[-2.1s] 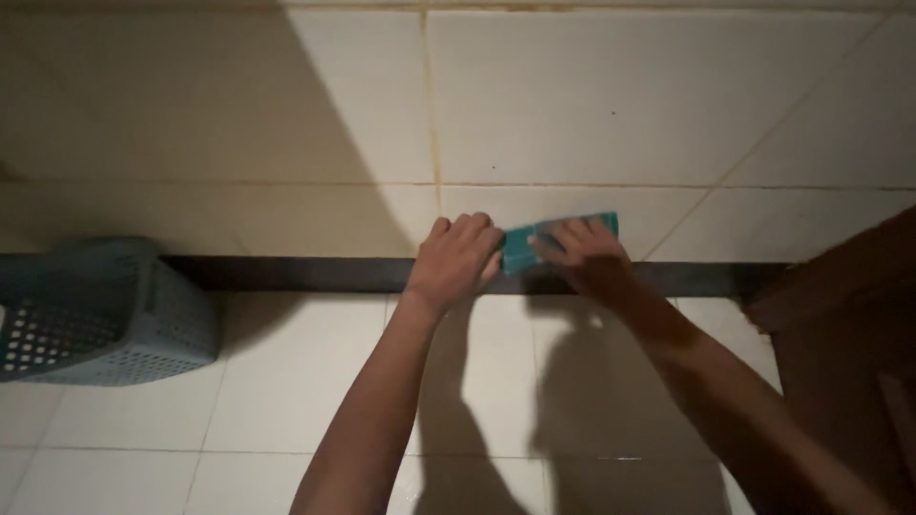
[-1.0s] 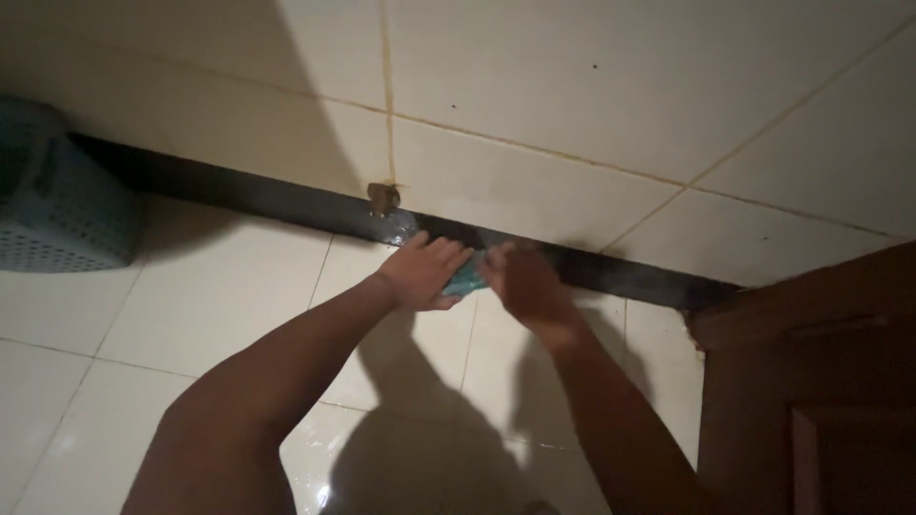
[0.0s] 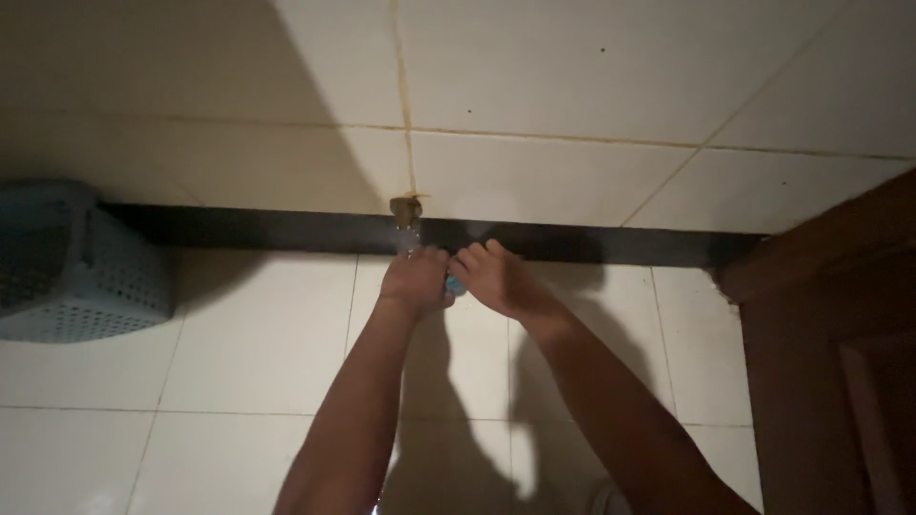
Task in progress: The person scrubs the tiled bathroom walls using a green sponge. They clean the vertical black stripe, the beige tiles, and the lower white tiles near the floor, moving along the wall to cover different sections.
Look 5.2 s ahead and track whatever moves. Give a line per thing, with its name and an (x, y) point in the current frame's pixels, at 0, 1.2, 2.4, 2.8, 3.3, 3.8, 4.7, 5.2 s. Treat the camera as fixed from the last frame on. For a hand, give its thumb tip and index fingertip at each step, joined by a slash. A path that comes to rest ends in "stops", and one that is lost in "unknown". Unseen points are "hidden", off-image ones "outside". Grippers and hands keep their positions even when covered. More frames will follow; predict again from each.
green sponge: (455, 280) (603, 304) (584, 275) (592, 274) (585, 277) (586, 295) (527, 274) (533, 261)
left hand: (448, 298)/(439, 264) (576, 284)/(561, 284) (553, 285)/(557, 249) (568, 283)/(572, 248) (559, 285)/(570, 252) (561, 299)/(587, 266) (532, 287)/(538, 278) (538, 278)/(546, 265)
right hand: (466, 277)/(459, 264) (626, 313)/(639, 283) (608, 314)/(609, 274) (606, 303)/(618, 275) (607, 283)/(612, 283) (608, 292)/(604, 279) (607, 331)/(607, 293) (598, 337)/(592, 308)

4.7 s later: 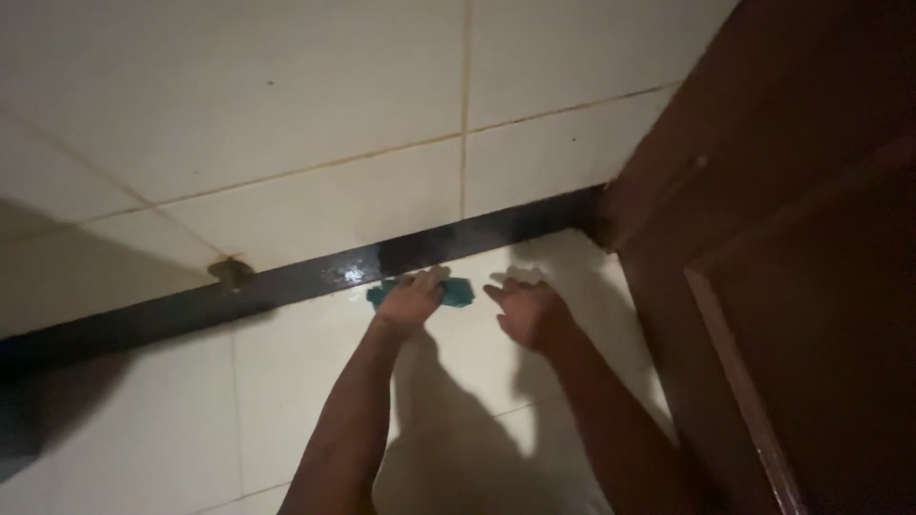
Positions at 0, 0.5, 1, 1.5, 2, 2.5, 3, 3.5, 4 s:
green sponge: (422, 292) (423, 277) (431, 260) (435, 205) (366, 188) (385, 218) (376, 221) (422, 195) (471, 208)
left hand: (431, 302)/(435, 290) (435, 291)/(438, 276) (444, 272)/(445, 257) (445, 222)/(449, 193) (374, 198)/(381, 163) (402, 238)/(405, 206) (385, 244)/(387, 203) (401, 235)/(389, 186) (432, 245)/(448, 196)
right hand: (503, 319)/(489, 284) (498, 328)/(484, 302) (497, 324)/(484, 303) (494, 300)/(477, 283) (456, 216)/(464, 168) (424, 240)/(403, 191) (407, 225)/(385, 184) (463, 210)/(441, 183) (501, 220)/(488, 198)

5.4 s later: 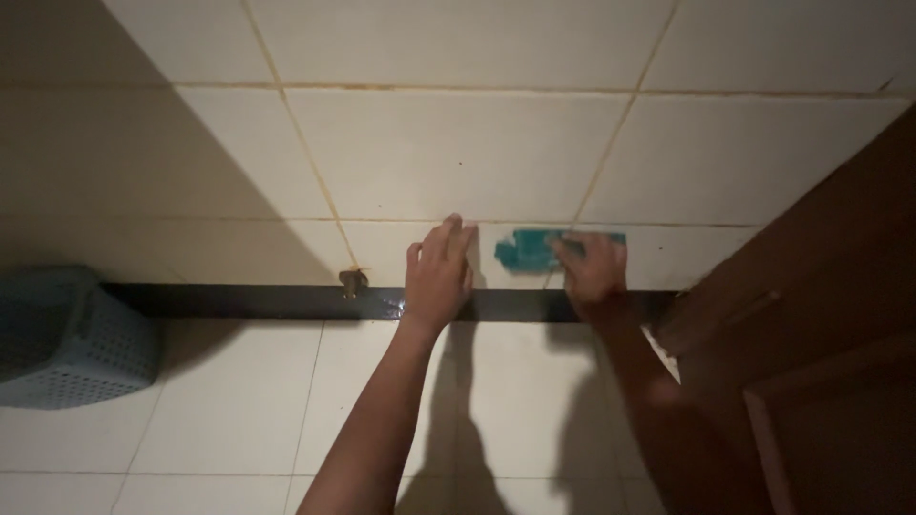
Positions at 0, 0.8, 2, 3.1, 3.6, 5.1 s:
green sponge: (561, 250) (523, 298) (584, 322) (602, 246) (542, 328) (563, 326)
left hand: (464, 267)/(473, 226) (436, 303)/(441, 289) (449, 306)/(455, 287) (501, 302)/(506, 279) (524, 353)/(532, 306) (549, 339)/(553, 312)
right hand: (575, 263)/(556, 237) (519, 302)/(505, 291) (575, 325)/(574, 309) (615, 264)/(599, 234) (570, 326)/(555, 317) (587, 325)/(569, 310)

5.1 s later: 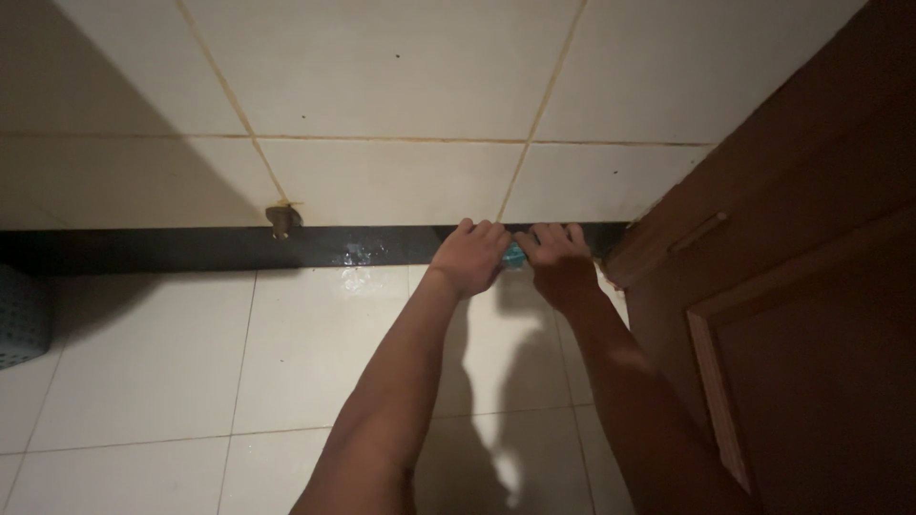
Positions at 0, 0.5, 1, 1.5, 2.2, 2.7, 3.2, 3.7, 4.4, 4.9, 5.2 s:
green sponge: (514, 253) (514, 255) (526, 246) (549, 256) (573, 277) (590, 128) (535, 184) (463, 188) (413, 184) (367, 175) (365, 202)
left hand: (499, 268)/(503, 238) (498, 268)/(503, 241) (502, 259)/(511, 236) (517, 263)/(529, 234) (544, 279)/(572, 259) (574, 165)/(629, 135) (537, 209)/(570, 189) (465, 229)/(499, 200) (410, 207)/(449, 182) (363, 201)/(387, 152) (364, 223)/(386, 185)
right hand: (540, 252)/(522, 235) (539, 249)/(521, 235) (539, 262)/(537, 232) (579, 277)/(581, 259) (590, 287)/(582, 264) (592, 266)/(596, 241) (580, 281)/(581, 277) (539, 265)/(536, 239) (506, 239)/(502, 208) (437, 227)/(442, 193) (411, 233)/(419, 192)

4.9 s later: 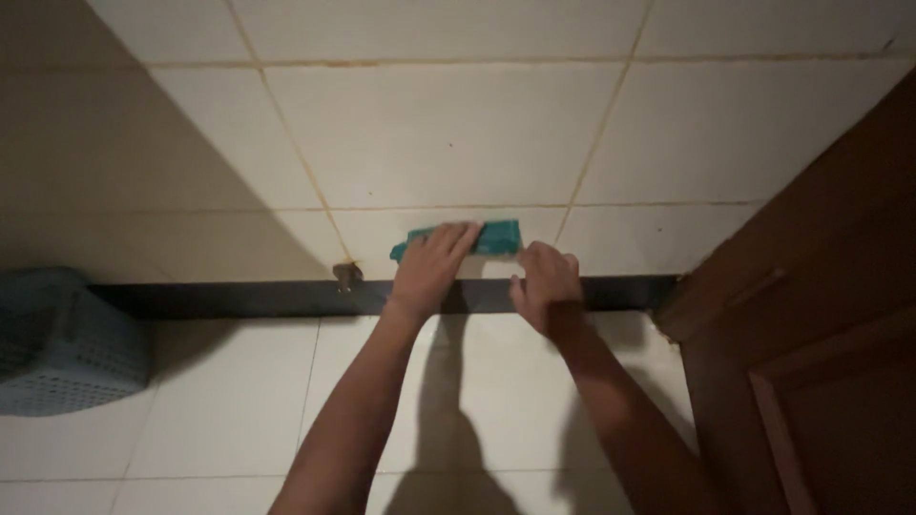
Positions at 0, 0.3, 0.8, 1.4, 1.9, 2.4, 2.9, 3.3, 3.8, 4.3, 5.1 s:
green sponge: (459, 240) (454, 262) (483, 280) (492, 303) (496, 302) (502, 306) (526, 297) (555, 306) (587, 290) (581, 240) (587, 210)
left hand: (455, 262)/(477, 221) (453, 280)/(473, 248) (481, 298)/(496, 269) (478, 304)/(487, 287) (481, 303)/(491, 287) (489, 319)/(499, 288) (510, 311)/(519, 279) (541, 320)/(555, 287) (570, 294)/(589, 273) (582, 264)/(616, 240) (577, 244)/(618, 212)
right hand: (516, 283)/(521, 253) (493, 288)/(502, 253) (506, 304)/(512, 270) (508, 305)/(515, 298) (510, 317)/(511, 292) (516, 303)/(525, 298) (537, 297)/(533, 282) (571, 312)/(565, 305) (604, 301)/(596, 289) (630, 306)/(631, 283) (626, 317)/(624, 284)

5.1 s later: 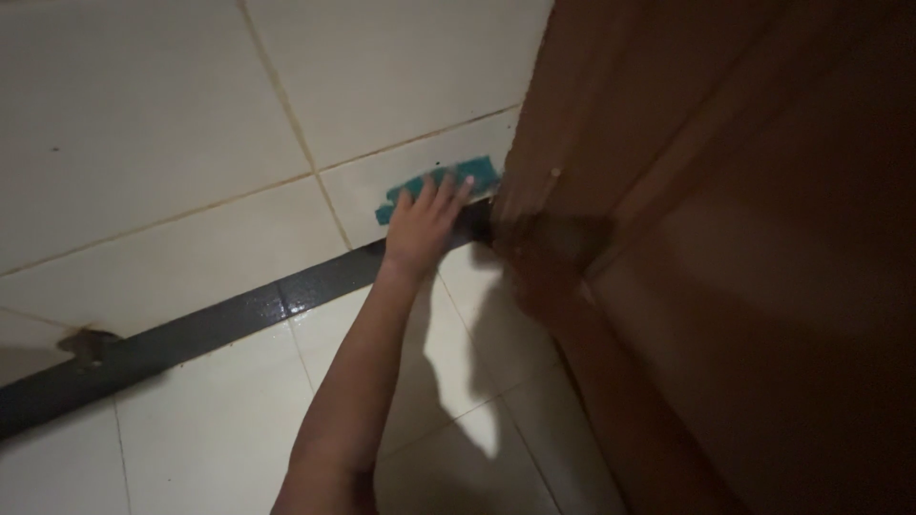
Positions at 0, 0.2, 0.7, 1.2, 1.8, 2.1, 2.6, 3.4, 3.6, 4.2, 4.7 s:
green sponge: (438, 187) (432, 221) (369, 248) (345, 278) (327, 307) (298, 318) (316, 355) (366, 339) (344, 343) (466, 260) (431, 270)
left hand: (444, 224)/(467, 178) (441, 257)/(459, 209) (379, 267)/(399, 231) (348, 300)/(352, 260) (311, 324)/(309, 292) (290, 357)/(268, 314) (176, 430)/(157, 391) (202, 432)/(192, 397) (237, 392)/(222, 364) (359, 327)/(360, 322) (425, 307)/(411, 265)
right hand: (518, 275)/(504, 244) (515, 277)/(506, 245) (466, 279)/(447, 245) (386, 295)/(368, 250) (343, 323)/(321, 287) (333, 315)/(299, 302) (327, 357)/(311, 352) (363, 346)/(361, 330) (356, 342)/(350, 329) (476, 262)/(466, 255) (446, 271)/(442, 265)

